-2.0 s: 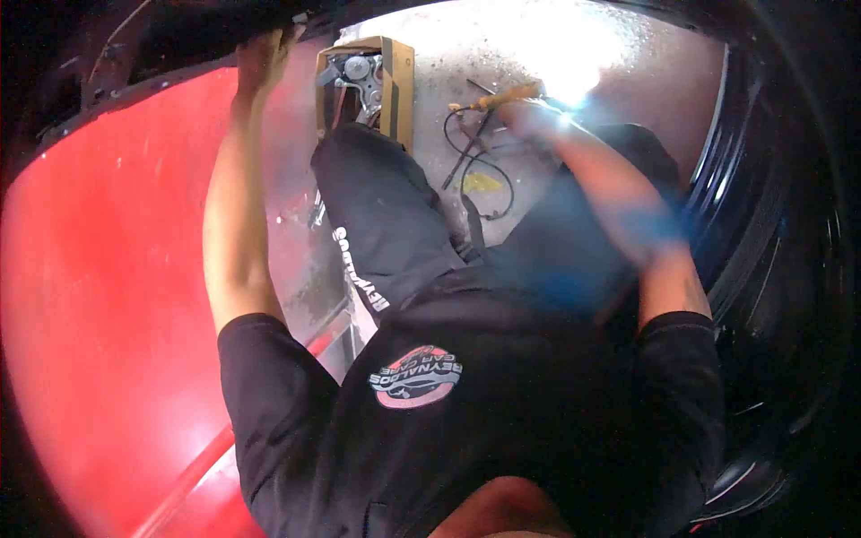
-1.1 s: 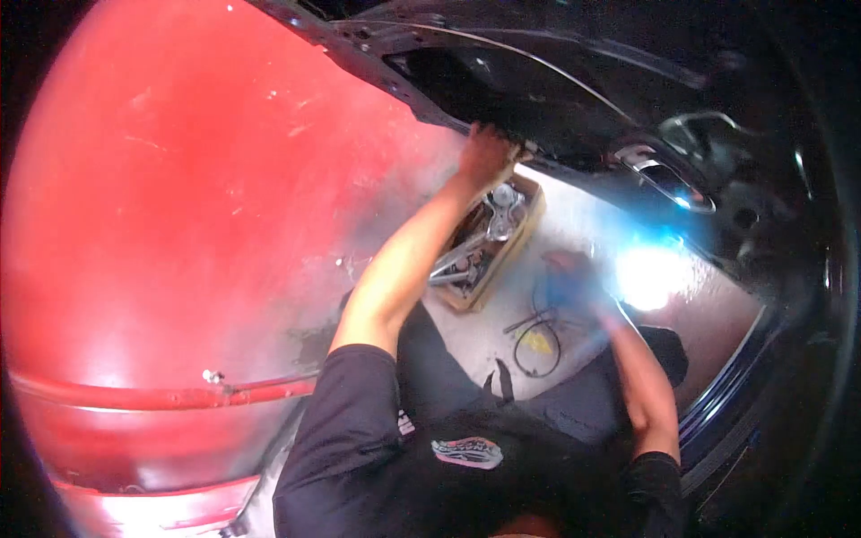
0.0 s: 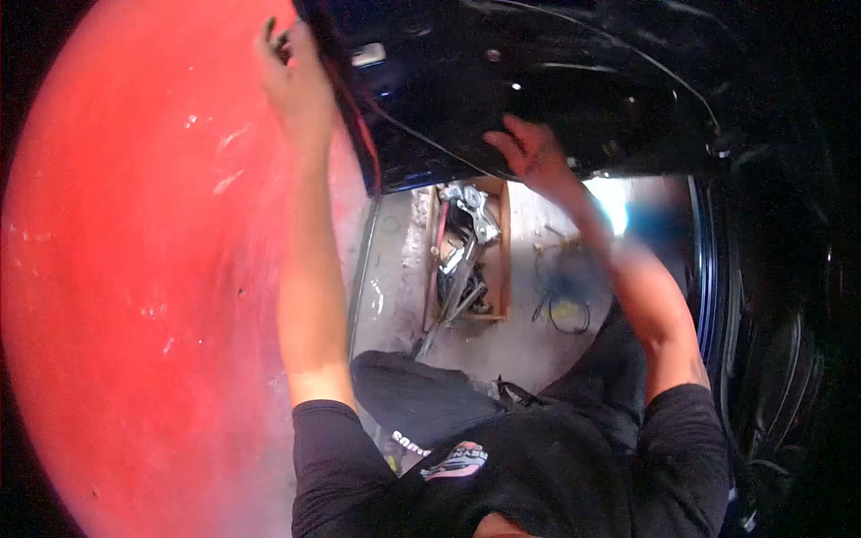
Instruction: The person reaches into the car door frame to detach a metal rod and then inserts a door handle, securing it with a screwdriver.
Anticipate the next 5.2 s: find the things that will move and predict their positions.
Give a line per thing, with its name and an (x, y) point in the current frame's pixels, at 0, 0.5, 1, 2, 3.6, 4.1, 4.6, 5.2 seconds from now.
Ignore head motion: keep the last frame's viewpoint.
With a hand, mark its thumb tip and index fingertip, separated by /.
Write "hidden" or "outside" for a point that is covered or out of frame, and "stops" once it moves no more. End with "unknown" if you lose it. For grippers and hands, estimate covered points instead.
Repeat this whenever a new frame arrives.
dark blue car door: (538, 81) (578, 60) (546, 69) (554, 91) (570, 117) (569, 114) (569, 111) (540, 101)
left hand: (302, 31)/(284, 24) (298, 52)/(269, 38) unknown
right hand: (487, 136)/(498, 139) (513, 176)/(522, 174) (536, 191)/(532, 184) (525, 196)/(531, 193) (532, 205)/(533, 213) unknown

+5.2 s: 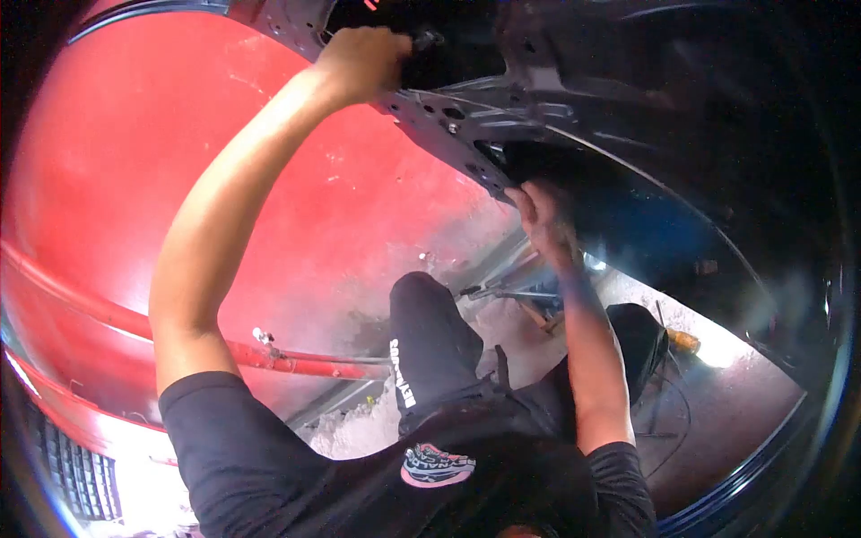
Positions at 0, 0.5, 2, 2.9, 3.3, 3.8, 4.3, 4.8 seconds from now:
dark blue car door: (579, 134) (577, 116) (603, 117) (563, 101) (559, 91) (558, 95) (570, 103) (584, 114)
left hand: (389, 60)/(405, 47) (392, 75)/(396, 71) (458, 96)/(448, 64) (404, 64)/(415, 56) (422, 65)/(426, 56) (407, 62)/(426, 65) (428, 69)/(422, 67) (420, 63)/(436, 66)
right hand: (514, 193)/(521, 197) (516, 187)/(526, 195) (524, 189)/(528, 187) (530, 191)/(545, 198) (538, 196)/(546, 199) (456, 33)/(451, 27) (465, 46)/(467, 31) (467, 46)/(472, 33)

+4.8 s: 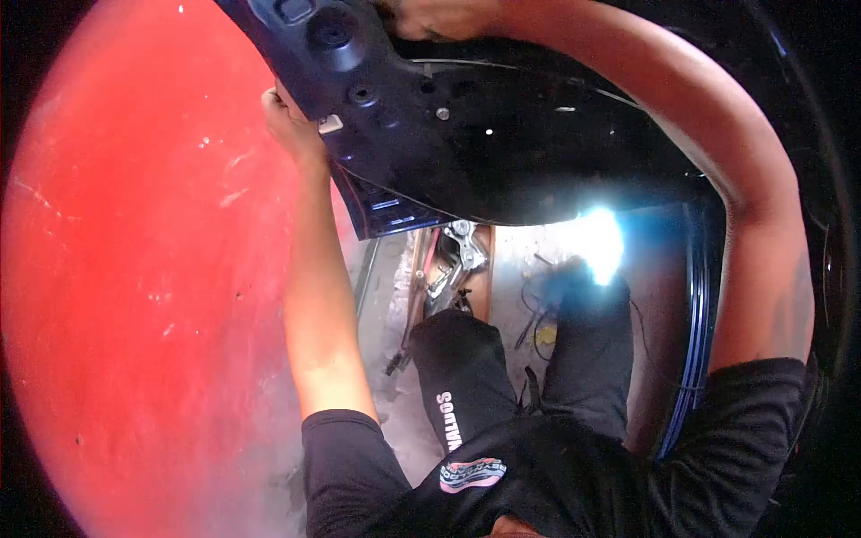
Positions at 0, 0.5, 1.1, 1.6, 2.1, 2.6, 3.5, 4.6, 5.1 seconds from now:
dark blue car door: (511, 101) (520, 92) (525, 125) (526, 133) (526, 133) (526, 140) (535, 142) (525, 136) (527, 147)
left hand: (281, 83)/(291, 92) (281, 80)/(292, 89) (286, 93)/(291, 90) (277, 96)/(291, 102) (280, 90)/(294, 95) (283, 92)/(295, 103) (280, 97)/(292, 106) stops
right hand: (411, 30)/(414, 17) (419, 25)/(425, 13) (405, 43)/(399, 30) (392, 44)/(411, 26) (410, 32)/(422, 15) (394, 22)/(409, 7) (406, 37)/(412, 26) (417, 40)/(419, 24) (407, 25)/(416, 12)

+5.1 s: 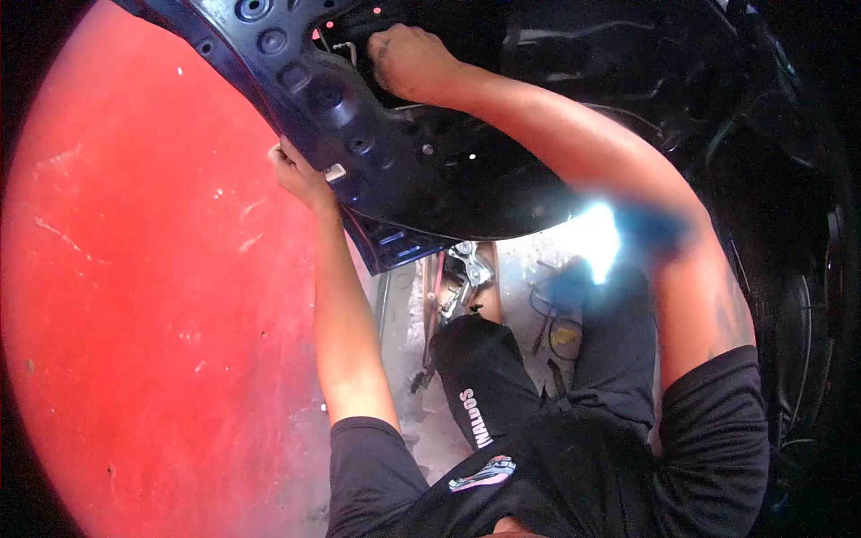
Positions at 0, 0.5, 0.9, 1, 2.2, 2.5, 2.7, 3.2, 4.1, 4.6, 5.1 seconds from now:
dark blue car door: (491, 148) (496, 146) (496, 150) (492, 146) (500, 147) (502, 132) (502, 136) (509, 120) (569, 158) stops
small metal retaining clip: hidden hidden hidden hidden hidden hidden (414, 80) (690, 60) (736, 115) (738, 119) (709, 123)
left hand: (284, 139)/(295, 150) (284, 138)/(293, 150) (285, 139)/(294, 150) (286, 138)/(293, 149) (287, 136)/(295, 147) (286, 137)/(295, 147) (285, 137)/(292, 146) (300, 149)/(294, 144) (476, 176)/(461, 163) (659, 242)/(656, 225) (634, 238)/(635, 220)
right hand: (376, 67)/(380, 57) (386, 68)/(379, 59) (386, 72)/(378, 62) (384, 71)/(376, 60) (397, 74)/(404, 64) (397, 51)/(413, 46) (440, 65)/(452, 83) (671, 69)/(683, 80) (717, 99)/(738, 120) (726, 116)/(750, 142) (701, 119)/(714, 140)

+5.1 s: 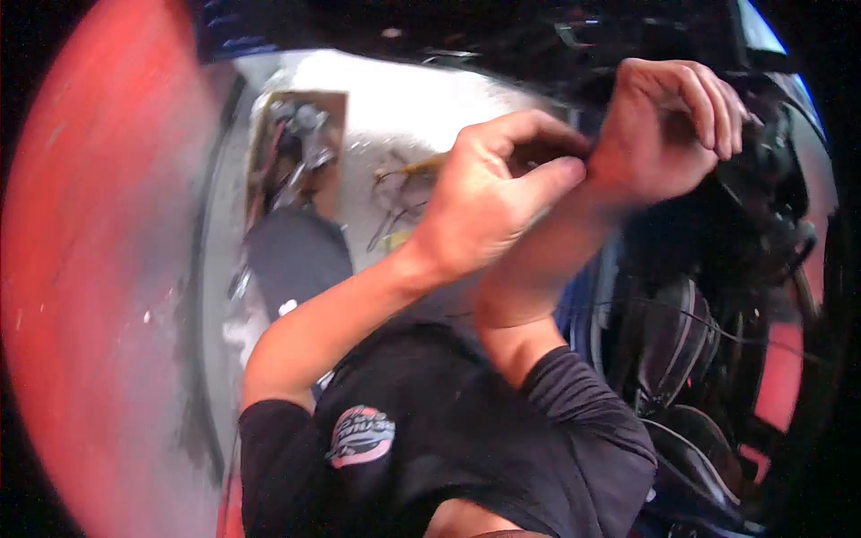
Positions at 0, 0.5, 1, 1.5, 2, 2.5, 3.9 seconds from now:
dark blue car door: (444, 27) (444, 27) (444, 27) (444, 27) (444, 27) outside outside
small metal retaining clip: (751, 120) (396, 193) (271, 186) hidden hidden hidden hidden
left hand: (580, 177)/(585, 152) (396, 202)/(392, 187) (266, 179)/(265, 177) (259, 180)/(261, 178) (243, 212)/(243, 210) (185, 189)/(187, 184) unknown
right hand: (742, 108)/(748, 139) (401, 198)/(409, 206) (392, 234)/(394, 230) (390, 235)/(391, 231) (371, 18)/(370, 2) unknown

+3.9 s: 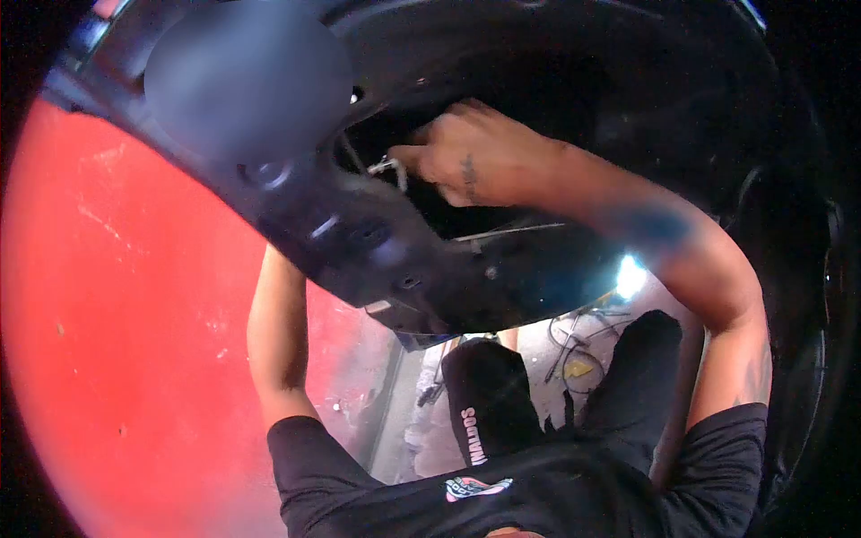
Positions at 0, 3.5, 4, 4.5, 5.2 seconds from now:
dark blue car door: (498, 222) (529, 167) (514, 211) (499, 250) (477, 175)
left hand: (303, 149)/(321, 138) (289, 190)/(285, 179) unknown
right hand: (441, 172)/(405, 162) (437, 169)/(440, 159) unknown

